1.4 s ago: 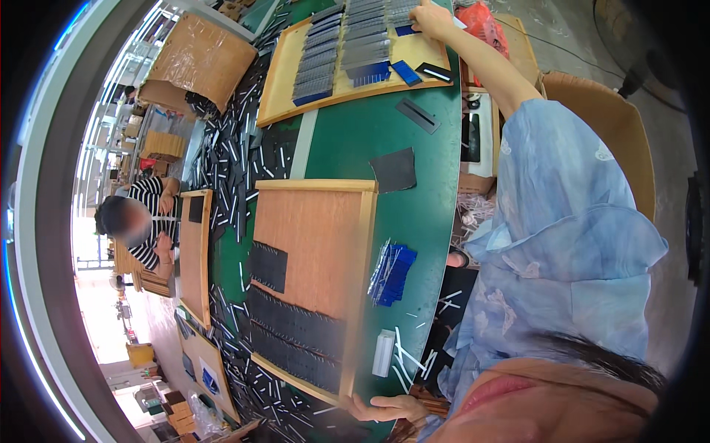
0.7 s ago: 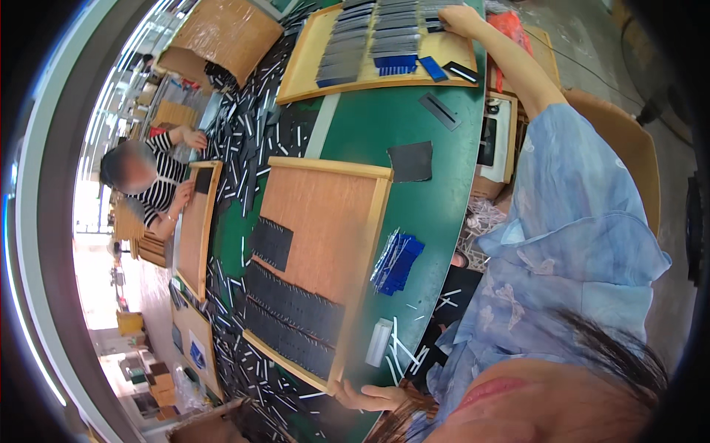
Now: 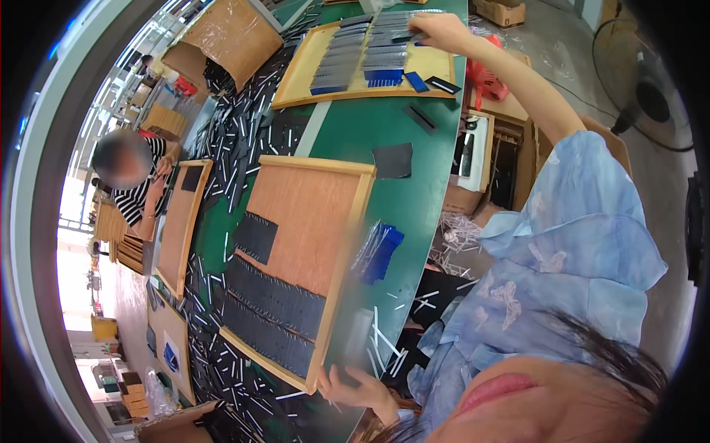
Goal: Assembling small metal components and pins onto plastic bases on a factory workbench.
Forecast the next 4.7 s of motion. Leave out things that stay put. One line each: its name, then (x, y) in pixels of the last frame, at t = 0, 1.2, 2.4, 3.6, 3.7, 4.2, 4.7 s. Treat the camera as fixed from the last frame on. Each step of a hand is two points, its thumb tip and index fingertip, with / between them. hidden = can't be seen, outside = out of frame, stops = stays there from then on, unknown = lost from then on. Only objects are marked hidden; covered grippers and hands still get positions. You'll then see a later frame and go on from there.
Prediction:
stack of blue pinned strips: (408, 38) (362, 323) (359, 332) (370, 304) (370, 303) (366, 320) (366, 320)
small metal blade tool: hidden (344, 324) hidden hidden hidden (409, 277) (352, 368)
black adhesive backing card: hidden (289, 396) (289, 396) (289, 396) (289, 396) (289, 396) (305, 415)
left hand: (345, 370)/(331, 368) (362, 347)/(322, 344) (344, 372)/(334, 363) (374, 314)/(350, 308) (370, 315)/(349, 307) (340, 381)/(314, 386) (307, 430)/(304, 423)
right hand: (422, 38)/(413, 26) (359, 330)/(354, 323) (372, 336)/(347, 337) (389, 322)/(359, 305) (388, 326)/(355, 309) (398, 298)/(368, 284) (347, 391)/(346, 381)

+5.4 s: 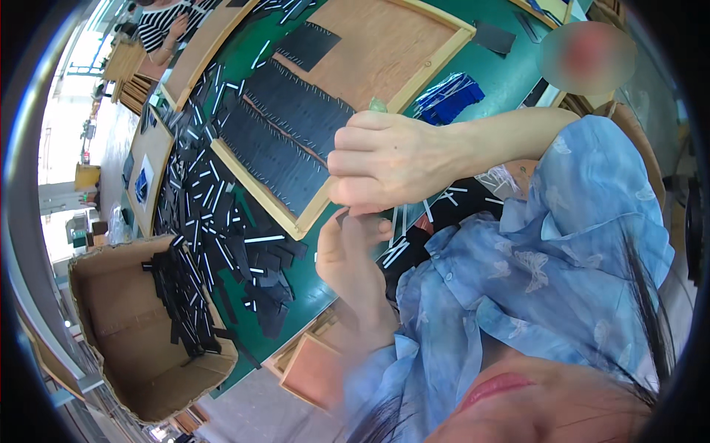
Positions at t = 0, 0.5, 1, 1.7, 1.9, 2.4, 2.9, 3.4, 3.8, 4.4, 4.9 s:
small metal blade tool: (377, 106) (396, 116) (431, 161) (434, 174) (435, 179) (434, 174) (432, 180) (430, 183) (419, 175) (400, 142) (409, 143)
black adhesive backing card: (347, 216) (364, 208) (318, 241) (320, 233) (363, 203) (366, 201) (366, 202) (365, 201) (370, 208) stops
blue pinned strip: hidden hidden hidden (391, 165) (384, 215) (381, 209) (380, 212) (379, 213) (378, 212) (384, 208) (377, 205)
left hand: (348, 218)/(353, 202) (342, 214)/(352, 196) (296, 271)/(291, 252) (291, 279)/(304, 248) (300, 259)/(329, 219) (307, 258)/(343, 215) (311, 259)/(342, 218) (314, 255)/(346, 215) (340, 233)/(347, 217) (354, 232)/(355, 217) (338, 225)/(332, 219)
right hand: (361, 206)/(353, 188) (390, 200)/(389, 191) (428, 173)/(412, 163) (425, 158)/(407, 163) (417, 184)/(396, 182) (421, 183)/(394, 176) (419, 188)/(394, 179) (420, 187)/(393, 181) (408, 202)/(386, 188) (400, 200)/(372, 162) (397, 187)/(393, 177)

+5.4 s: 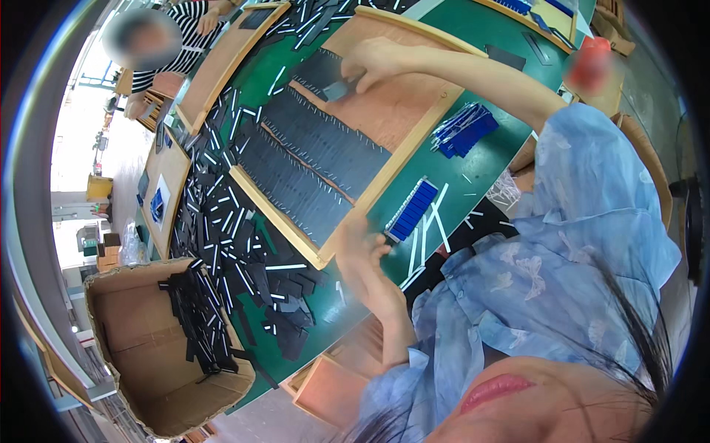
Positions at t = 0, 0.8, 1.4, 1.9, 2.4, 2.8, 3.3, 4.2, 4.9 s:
small metal blade tool: hidden hidden hidden (371, 153) (396, 220) (409, 173) (442, 187) (461, 216) (458, 216)
black adhesive backing card: hidden hidden hidden (256, 293) (373, 273) (368, 261) (351, 266) (379, 247) (389, 244)
left hand: (350, 252)/(348, 225) (350, 269)/(346, 246) (301, 278)/(260, 284) (259, 305)/(245, 305) (357, 282)/(344, 264) (348, 264)/(354, 245) (327, 295)/(324, 275) (324, 294)/(353, 255) (334, 291)/(368, 248)
right hand: (362, 89)/(348, 76) (347, 84)/(338, 76) (343, 94)/(328, 85) (360, 169)/(345, 160) (396, 264)/(389, 241) (405, 257)/(397, 251) (435, 199)/(415, 188) (440, 216)/(424, 215) (438, 226)/(419, 220)

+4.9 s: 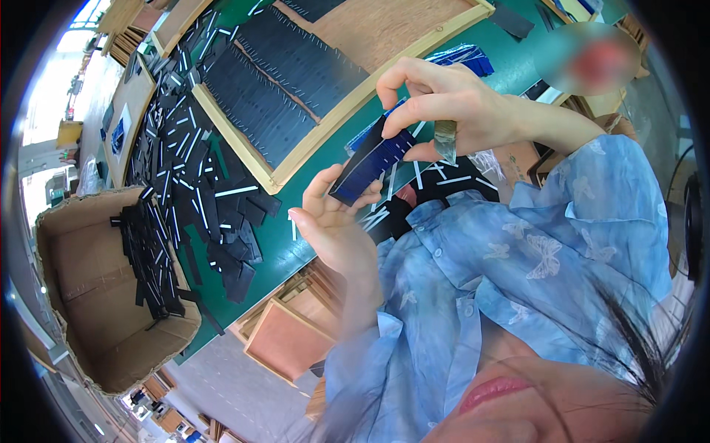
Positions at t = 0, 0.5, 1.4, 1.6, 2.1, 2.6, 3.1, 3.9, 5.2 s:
small metal blade tool: (445, 141) (434, 138) (421, 102) (417, 81) (393, 43) (374, 17) outside (330, 138) (444, 136)
black adhesive backing card: (357, 161) (368, 165) (374, 163) (363, 145) (332, 10) (322, 10) hidden hidden hidden
blue pinned strip: (373, 167) (375, 169) (378, 166) (369, 148) (332, 10) hidden hidden hidden hidden
black adhesive backing card: hidden hidden hidden hidden hidden hidden (212, 202) (334, 173) (344, 159)
left hand: (284, 211)/(331, 167) (320, 186)/(336, 170) (335, 179)/(332, 167) (320, 168)/(328, 167) (301, 163)/(321, 136) (299, 179)/(306, 156) (222, 217)/(208, 222) (302, 186)/(306, 162) (268, 207)/(307, 167)
right hand: (419, 151)/(399, 133) (411, 165)/(395, 144) (400, 140)/(410, 126) (389, 121)/(386, 118) (354, 8)/outside (345, 7)/outside (346, 21)/(332, 6) (348, 168)/(324, 131) (419, 141)/(405, 130)

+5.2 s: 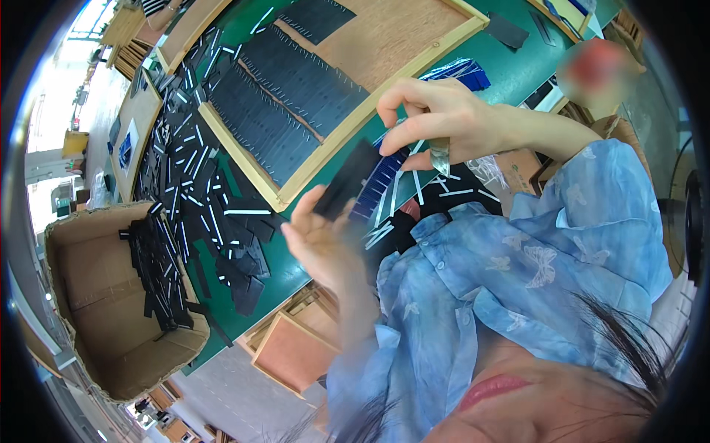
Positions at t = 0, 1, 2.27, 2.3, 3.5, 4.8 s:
small metal blade tool: (439, 155) (426, 153) (401, 113) (405, 115) hidden (373, 71)
black adhesive backing card: (346, 179) (360, 182) (364, 189) (370, 183) (327, 27) hidden
black adhesive backing card: (246, 213) (246, 213) (246, 213) (246, 213) (246, 213) (227, 219)
left hand: (275, 226)/(311, 187) (321, 203)/(332, 189) (334, 211)/(334, 193) (334, 210)/(334, 192) (298, 202)/(300, 183) (233, 239)/(228, 240)
right hand: (416, 160)/(401, 151) (405, 182)/(383, 162) (382, 157)/(384, 132) (387, 149)/(398, 134) (346, 31)/(335, 21) (354, 94)/(337, 81)

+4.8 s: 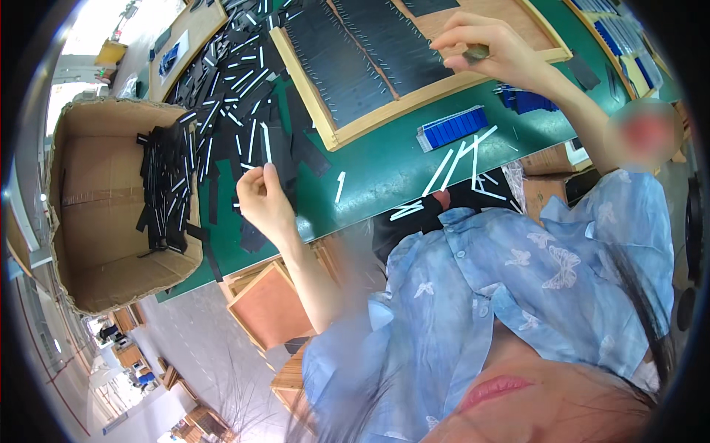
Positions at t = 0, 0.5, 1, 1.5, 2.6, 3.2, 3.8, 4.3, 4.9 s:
small metal blade tool: (476, 53) (317, 133) (302, 134) (396, 172) (497, 127) (515, 143) (506, 140) stops
black adhesive backing card: (267, 145) (282, 171) (299, 225) (339, 161) (369, 157) (408, 148) (432, 146) stops
blue pinned strip: hidden hidden hidden hidden (454, 128) (456, 155) (440, 151) (442, 154) (438, 156)
left hand: (268, 166)/(261, 166) (286, 184)/(287, 176) (299, 247)/(305, 227) (351, 189)/(344, 182) (340, 173)/(341, 154) (341, 166)/(379, 147) (367, 156)/(405, 141) (392, 151)/(404, 142) (392, 154)/(402, 146)
right hand: (452, 66)/(440, 48) (307, 157)/(315, 146) (303, 139)/(303, 127) (358, 149)/(345, 143) (485, 141)/(475, 123) (491, 146)/(484, 130) (481, 151)/(474, 130) (482, 162)/(473, 136) (478, 167)/(469, 141)

